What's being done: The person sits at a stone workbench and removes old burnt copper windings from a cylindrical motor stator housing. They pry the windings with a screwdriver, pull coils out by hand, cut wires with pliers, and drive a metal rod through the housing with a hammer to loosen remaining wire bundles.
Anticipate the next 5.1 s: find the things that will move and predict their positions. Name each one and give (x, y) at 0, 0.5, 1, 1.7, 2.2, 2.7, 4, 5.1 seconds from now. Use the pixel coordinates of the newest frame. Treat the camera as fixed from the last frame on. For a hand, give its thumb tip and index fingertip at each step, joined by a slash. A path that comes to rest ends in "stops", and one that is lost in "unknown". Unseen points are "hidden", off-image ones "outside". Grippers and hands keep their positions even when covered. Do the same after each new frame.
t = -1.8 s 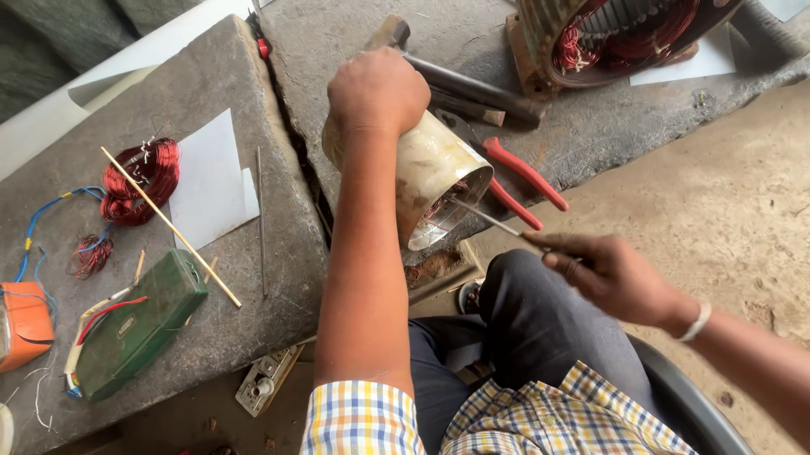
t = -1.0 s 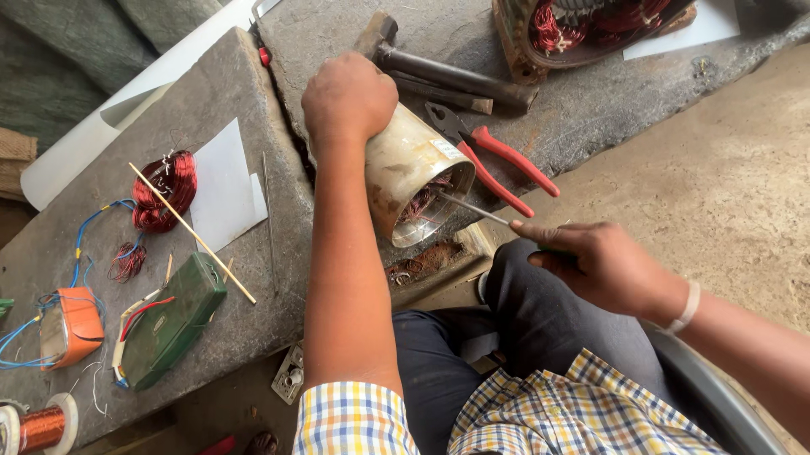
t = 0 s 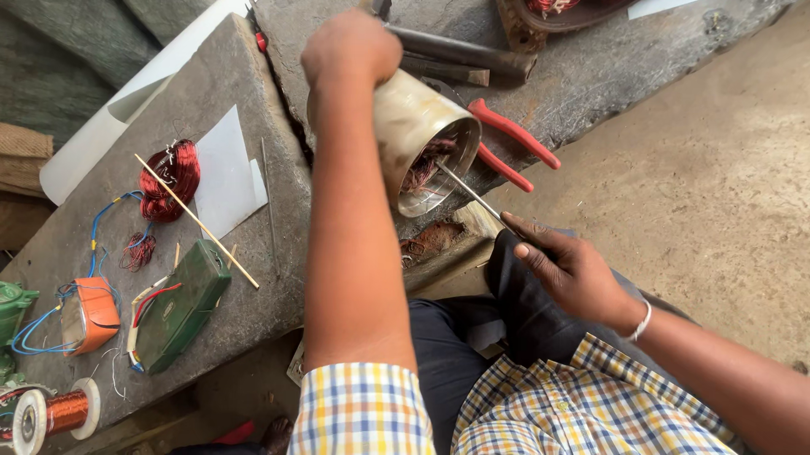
cylindrical metal stator housing: (408, 136) (401, 141) (352, 160) (403, 141) (425, 131) (366, 173) (338, 203) (329, 203)
green-handled screwdriver: (499, 219) (499, 250) (511, 252) (526, 236) (527, 238) (525, 248) (464, 300) (480, 278)
left hand: (374, 43)/(365, 42) (367, 46)/(356, 45) (309, 82)/(320, 78) (363, 38)/(355, 40) (384, 28)/(377, 26) (294, 100)/(303, 108) (244, 189)/(272, 179) (390, 259)/(354, 242)
right hand: (515, 247)/(504, 212) (531, 296)/(509, 244) (544, 301)/(529, 251) (542, 277)/(542, 243) (547, 275)/(544, 243) (546, 285)/(541, 252) (502, 322)/(462, 291) (522, 307)/(501, 276)

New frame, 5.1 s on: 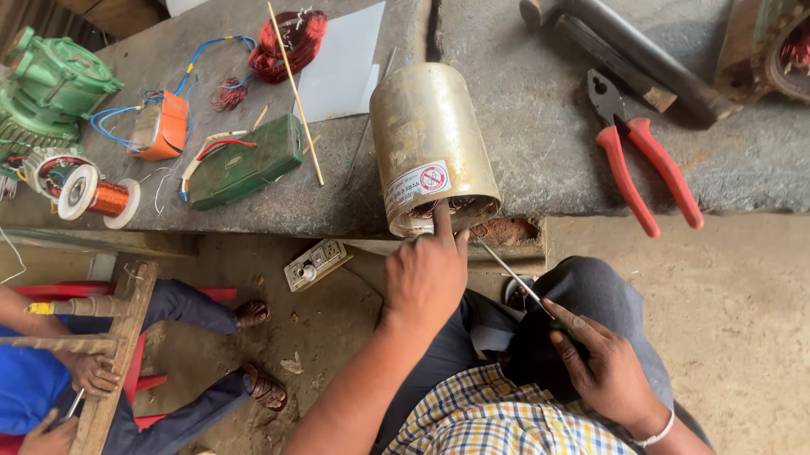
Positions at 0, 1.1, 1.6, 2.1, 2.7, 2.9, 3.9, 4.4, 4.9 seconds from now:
cylindrical metal stator housing: (432, 149) (431, 151) (435, 150) (447, 153) (449, 159) stops
green-handled screwdriver: (530, 292) (554, 284) (554, 287) (533, 328) (518, 269) (516, 266) (530, 280) (524, 276) (513, 287)
left hand: (464, 231)/(437, 198) (420, 220)/(399, 183) (435, 228)/(433, 204) (455, 40)/(454, 13) (457, 70)/(456, 67) (458, 70)/(456, 66) (453, 73)/(453, 71) stops
right hand: (557, 340)/(552, 301) (568, 327)/(568, 291) (567, 329)/(565, 292) (555, 371)/(550, 321) (533, 309)/(527, 263) (542, 316)/(537, 273) (545, 320)/(539, 275) (542, 314)/(529, 271) (529, 307)/(509, 280)

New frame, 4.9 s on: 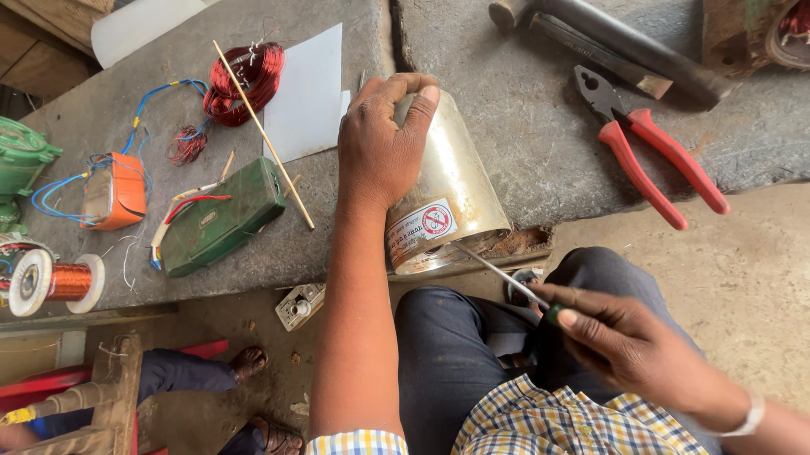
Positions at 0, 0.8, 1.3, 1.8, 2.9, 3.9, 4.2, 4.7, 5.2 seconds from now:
cylindrical metal stator housing: (439, 179) (441, 175) (446, 166) (443, 163) (441, 163) (448, 167) stops
green-handled screwdriver: (532, 296) (580, 284) (809, 304) (571, 285) hidden (601, 195) (605, 239) (552, 311) (540, 303)
left hand: (431, 89)/(429, 85) (433, 82)/(429, 81) (438, 68)/(433, 66) (440, 69)/(435, 67) (430, 84)/(442, 74) (425, 90)/(439, 84) (420, 95)/(430, 90) stops
right hand: (554, 315)/(524, 288) (619, 335)/(607, 279) outside/(713, 332) (646, 305)/(550, 297) (451, 230)/(459, 263) (762, 123)/(699, 168) (720, 255)/(691, 244) (591, 330)/(583, 305) (580, 342)/(557, 324)

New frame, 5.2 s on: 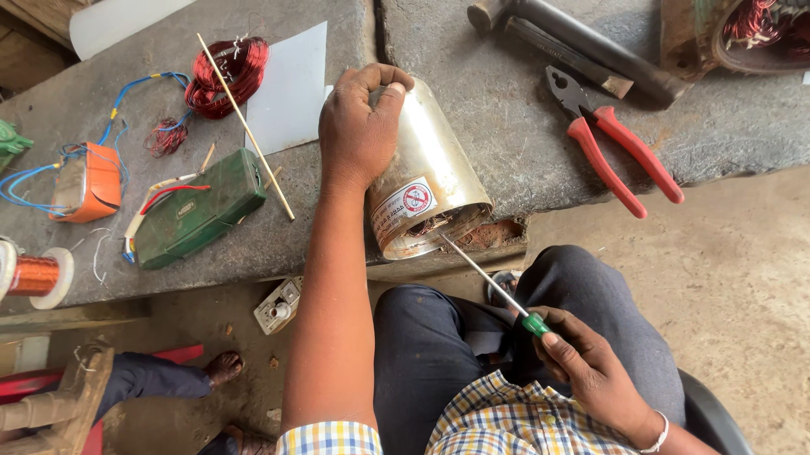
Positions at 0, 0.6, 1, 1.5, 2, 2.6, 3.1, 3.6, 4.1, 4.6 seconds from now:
green-handled screwdriver: (510, 300) (498, 303) (510, 288) (525, 269) (524, 265) (495, 260) (510, 255) (510, 271) (442, 276) (470, 300)
right hand: (546, 336)/(525, 320) (522, 347)/(515, 313) (529, 333)/(531, 301) (559, 301)/(553, 271) (553, 301)/(553, 273) (517, 291)/(515, 266) (531, 291)/(528, 264) (534, 304)/(529, 278) (442, 287)/(440, 276) (469, 348)/(465, 305)

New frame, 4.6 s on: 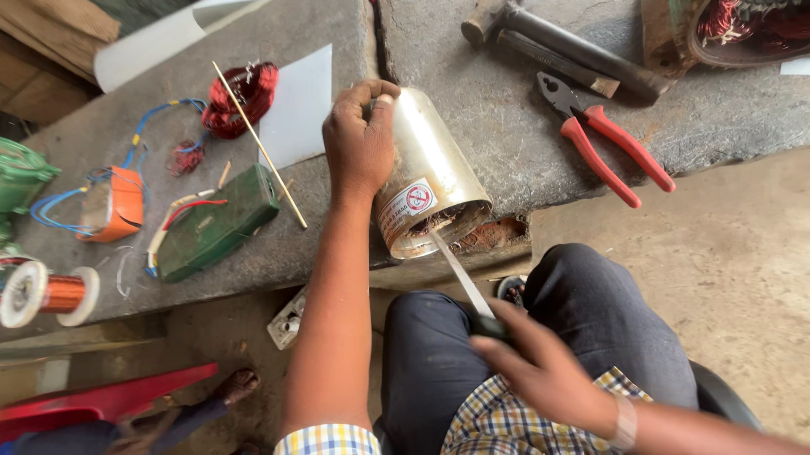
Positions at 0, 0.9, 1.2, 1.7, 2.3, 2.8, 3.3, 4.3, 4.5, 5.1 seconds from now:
cylindrical metal stator housing: (424, 172) (415, 155) (416, 148) (415, 149) (408, 155) stops
green-handled screwdriver: (476, 300) (498, 120) stops
left hand: (381, 101)/(392, 96) (439, 198)/(434, 158) (420, 214)/(437, 165) (414, 224)/(435, 168) (414, 228)/(418, 174) (415, 222)/(422, 171) (416, 228)/(417, 174) stops
right hand: (477, 346)/(472, 305) (472, 233)/(483, 164) (458, 248)/(447, 218) (444, 230)/(437, 219) (436, 227)/(429, 213) (444, 225)/(441, 217) (445, 222)/(438, 207) (450, 227)/(434, 204) (437, 225)/(435, 196) (439, 230)/(445, 209)

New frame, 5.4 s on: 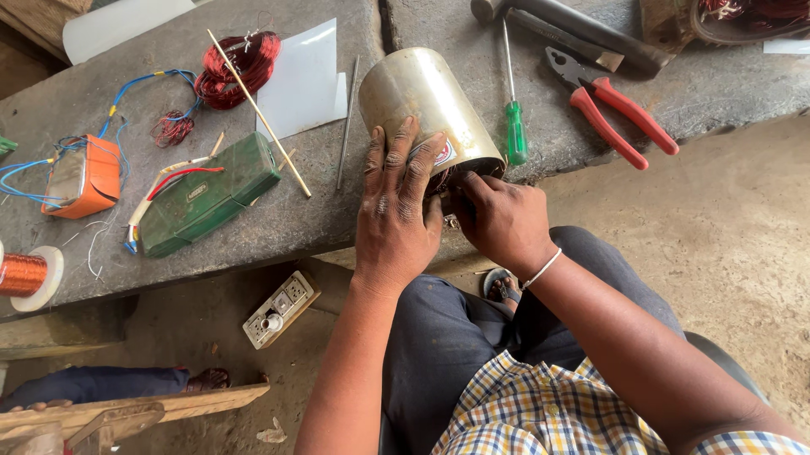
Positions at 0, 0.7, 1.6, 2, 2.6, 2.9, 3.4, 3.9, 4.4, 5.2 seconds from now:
cylindrical metal stator housing: (427, 119) (426, 120) (422, 121) (424, 120) (418, 125) (416, 125) (415, 126) (415, 127) (428, 129) (451, 143)
red-handled pliers: (604, 105) (604, 105) (604, 105) (604, 105) (604, 105) (604, 105) (604, 105) (604, 105) (604, 105) (516, 266)
left hand: (434, 199)/(437, 135) (430, 186)/(426, 138) (429, 197)/(388, 163) (430, 194)/(397, 159) (448, 207)/(436, 183) (449, 210)/(443, 191) (433, 198)/(425, 185) (429, 203)/(429, 187) (413, 195)/(368, 156) (461, 76)/(450, 59)
right hand: (453, 202)/(459, 188) (450, 198)/(505, 156) (447, 196)/(477, 132) (457, 182)/(483, 127) (467, 181)/(474, 128) (473, 181)/(470, 129) (470, 187)/(466, 129) (445, 191)/(470, 128) (560, 159)/(585, 83) (544, 299)/(514, 277)

